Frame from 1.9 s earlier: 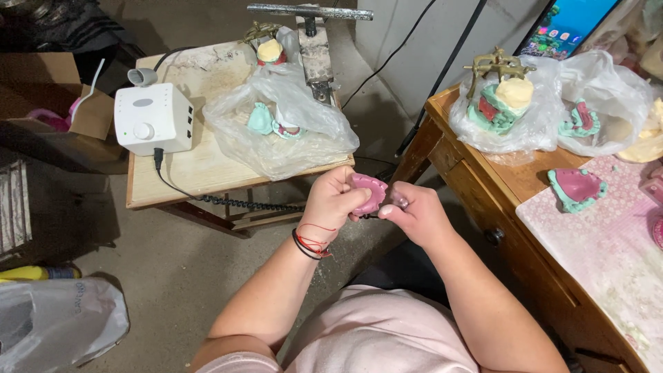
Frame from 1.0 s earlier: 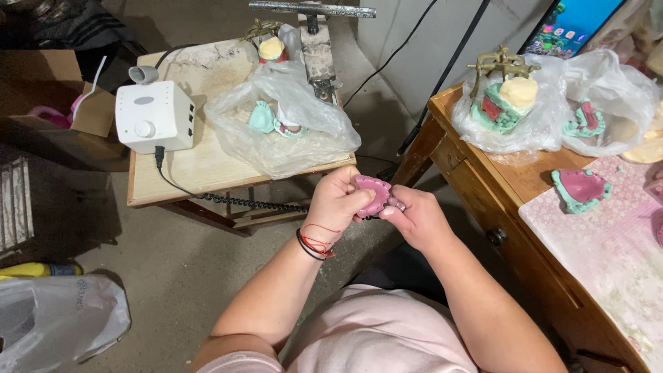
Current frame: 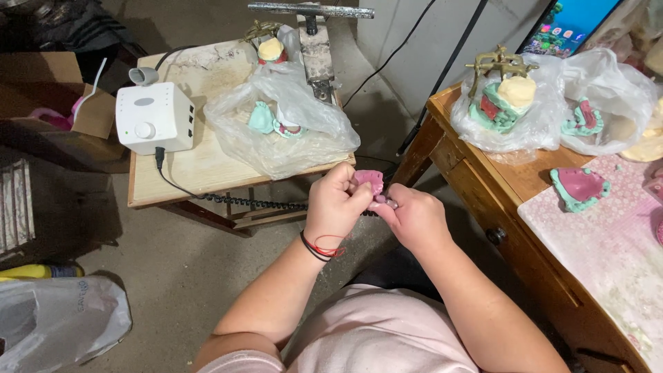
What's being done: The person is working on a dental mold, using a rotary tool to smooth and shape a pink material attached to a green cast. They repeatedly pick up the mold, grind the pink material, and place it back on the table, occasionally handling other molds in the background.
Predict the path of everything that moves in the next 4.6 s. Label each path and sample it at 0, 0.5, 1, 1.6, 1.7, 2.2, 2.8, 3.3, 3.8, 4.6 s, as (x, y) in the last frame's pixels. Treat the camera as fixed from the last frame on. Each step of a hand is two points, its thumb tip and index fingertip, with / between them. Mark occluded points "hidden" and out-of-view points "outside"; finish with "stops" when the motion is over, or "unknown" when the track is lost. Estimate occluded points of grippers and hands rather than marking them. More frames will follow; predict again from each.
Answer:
rotary grinding handpiece: (388, 202) (395, 197) (402, 197) (393, 199) (391, 200) (399, 195) (393, 198) (393, 202) (392, 202) (388, 229)
left hand: (364, 185)/(358, 191) (368, 190)/(359, 194) (378, 195)/(370, 187) (371, 190)/(381, 167) (368, 189)/(378, 166) (367, 187)/(376, 165) (371, 190)/(374, 169) (370, 190)/(374, 170) (370, 193)/(376, 173) (368, 186)/(372, 166)
right hand: (373, 202)/(395, 205) (374, 201)/(400, 203) (373, 208)/(404, 206) (374, 204)/(397, 203) (374, 203)/(397, 205) (379, 196)/(400, 206) (374, 202)/(400, 208) (372, 205)/(396, 208) (370, 207)/(395, 209) (370, 200)/(378, 222)

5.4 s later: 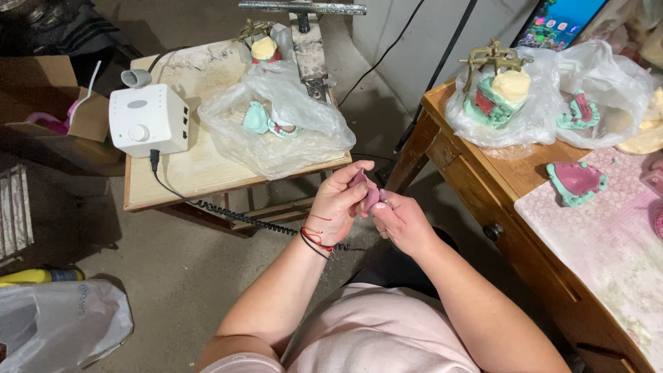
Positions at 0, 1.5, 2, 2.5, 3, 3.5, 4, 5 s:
pink upper denture base plate: (367, 191) (371, 197) (374, 188) (384, 194) (384, 198) (383, 225) (377, 230) (380, 199)
rotary grinding handpiece: (384, 231) (393, 207) (399, 208) (406, 203) (404, 202) (397, 213) (393, 218) (405, 206)
left hand: (367, 185)/(370, 164) (371, 193)/(374, 177) (375, 188)/(362, 179) (384, 194)/(379, 187) (386, 197)/(383, 191) (383, 229)/(383, 219) (382, 237)/(380, 228) (384, 198)/(378, 196)
right hand: (369, 201)/(377, 221) (369, 204)/(387, 217) (376, 211)/(398, 216) (384, 199)/(407, 211) (376, 204)/(405, 210) (370, 220)/(396, 223) (369, 229)/(396, 225) (376, 208)/(404, 213)

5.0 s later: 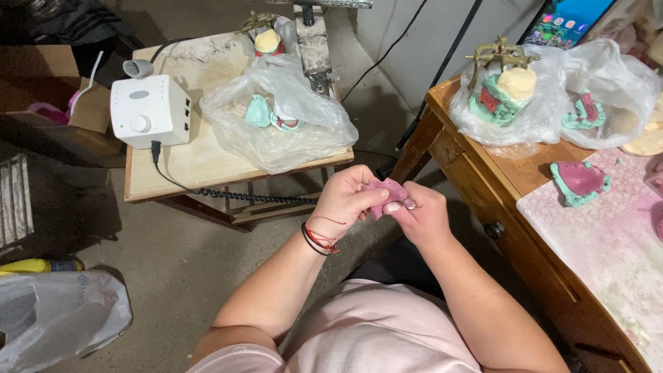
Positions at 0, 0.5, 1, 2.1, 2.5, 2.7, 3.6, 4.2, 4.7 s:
pink upper denture base plate: (386, 195) (334, 180) (264, 111) hidden hidden hidden (262, 112) stops
rotary grinding handpiece: (409, 203) (419, 188) (417, 188) (411, 190) (411, 191) (411, 192) (390, 223) (411, 232) (416, 231)
pink U-shaped lower denture base: (290, 122) (290, 122) (290, 122) (288, 124) (302, 135) (310, 143) (363, 188) (383, 222) (394, 217)
green U-shaped lower dental cast: (284, 123) (284, 123) (284, 123) (285, 127) (290, 129) (291, 129) (363, 189) (384, 224) (397, 218)
left hand: (389, 194)/(382, 192) (341, 183)/(338, 175) (265, 112)/(254, 99) (283, 129)/(289, 123) (287, 132)/(294, 128) (289, 135)/(292, 129) (348, 208)/(358, 200) (380, 203)/(388, 184) (389, 193)/(387, 186)
right hand: (380, 204)/(408, 209) (397, 184)/(407, 200) (396, 182)/(412, 201) (390, 187)/(410, 202) (390, 189)/(410, 202) (389, 190)/(409, 203) (371, 208)/(368, 211) (397, 217)/(387, 222) (406, 210)/(396, 221)

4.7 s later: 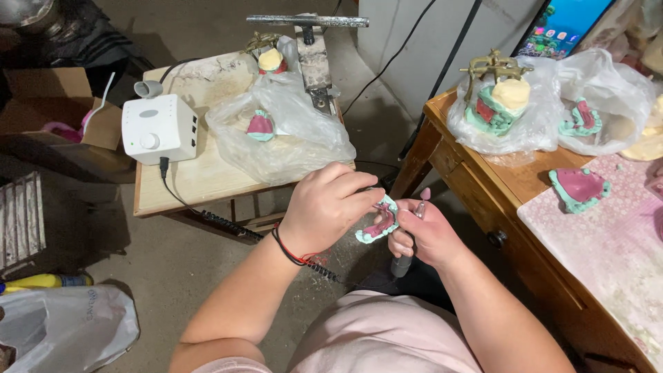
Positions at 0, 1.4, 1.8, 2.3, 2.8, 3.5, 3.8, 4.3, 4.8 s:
rotary grinding handpiece: (410, 237) (412, 229) (413, 230) (411, 235) (412, 234) (414, 234) (413, 234) (411, 229) (392, 230)
pink U-shaped lower denture base: (383, 222) (389, 200) (390, 202) (386, 217) (386, 218) (387, 215) (387, 214) (390, 251) (364, 230)
green U-shaped lower dental cast: (384, 223) (389, 195) (391, 198) (385, 218) (386, 218) (387, 215) (387, 213) (386, 187) (344, 188)
left hand: (381, 199)/(378, 193) (378, 215)/(382, 208) (377, 219)/(380, 214) (382, 195)/(379, 187) (380, 197)/(378, 189) (380, 197)/(379, 192) (371, 192)/(373, 190) (375, 237)/(380, 229) (348, 220)/(349, 214)
right hand: (400, 217)/(390, 228) (400, 206)/(392, 204) (401, 206)/(392, 207) (399, 211)/(392, 218) (399, 208)/(396, 217) (401, 206)/(392, 217) (403, 204)/(396, 214) (399, 196)/(396, 202) (371, 199)/(360, 212)

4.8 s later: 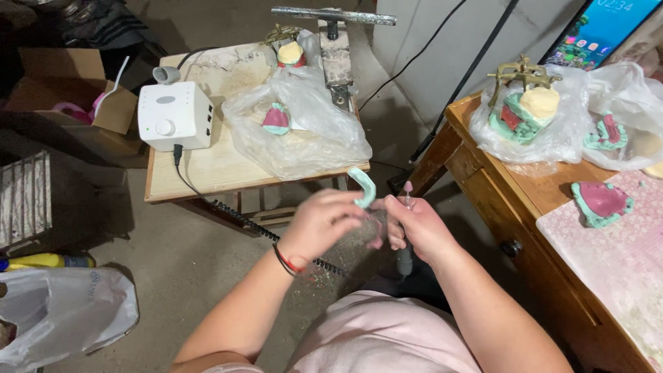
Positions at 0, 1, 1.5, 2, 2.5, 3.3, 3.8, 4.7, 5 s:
rotary grinding handpiece: (406, 232) (415, 223) (424, 225) (433, 216) (418, 221) (423, 219) stops
pink U-shaped lower denture base: (378, 230) (364, 214) (382, 222) (396, 194) (413, 200) (425, 213) (423, 217) (416, 218) (416, 218)
green U-shaped lower dental cast: (365, 186) (306, 126) stops
left hand: (363, 219)/(364, 214) (358, 195)/(371, 193) (392, 201)/(408, 189) (389, 190)/(388, 192) (406, 200)/(405, 206) (418, 206)/(411, 218) (414, 211)/(406, 221) (407, 213)/(402, 225) (404, 211)/(400, 224)
right hand: (386, 200)/(374, 212) (389, 203)/(380, 197) (393, 225)/(399, 222) (401, 205)/(402, 207) (403, 214)/(405, 224) (403, 217)/(413, 229) (392, 222)/(412, 221) (390, 226)/(418, 218) (391, 225)/(422, 218)

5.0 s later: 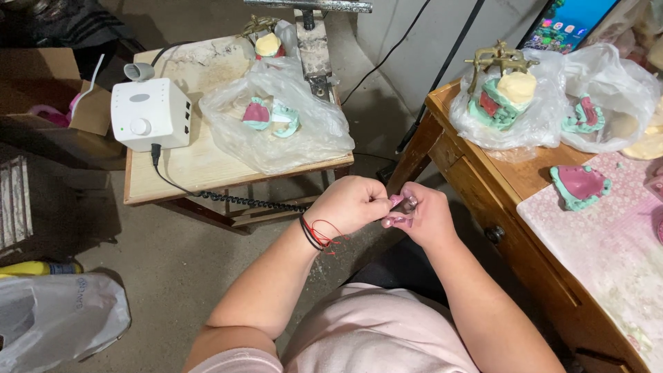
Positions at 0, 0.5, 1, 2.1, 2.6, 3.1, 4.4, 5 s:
pink U-shaped lower denture base: (400, 209) (400, 203) (401, 201) (395, 192) (392, 192) (391, 191) (396, 200) (395, 199)
left hand: (388, 203)/(385, 216) (391, 197)/(390, 207) (394, 190)/(388, 197) (384, 182)/(381, 183) (383, 181)/(379, 181) (382, 181)/(376, 182) (389, 190)/(385, 189) (389, 189)/(384, 189)
right hand: (377, 217)/(408, 209) (379, 207)/(398, 208) (389, 229)/(404, 216) (391, 210)/(408, 214) (391, 206)/(411, 213) (388, 211)/(408, 210) (391, 230)/(409, 216) (388, 220)/(411, 215)

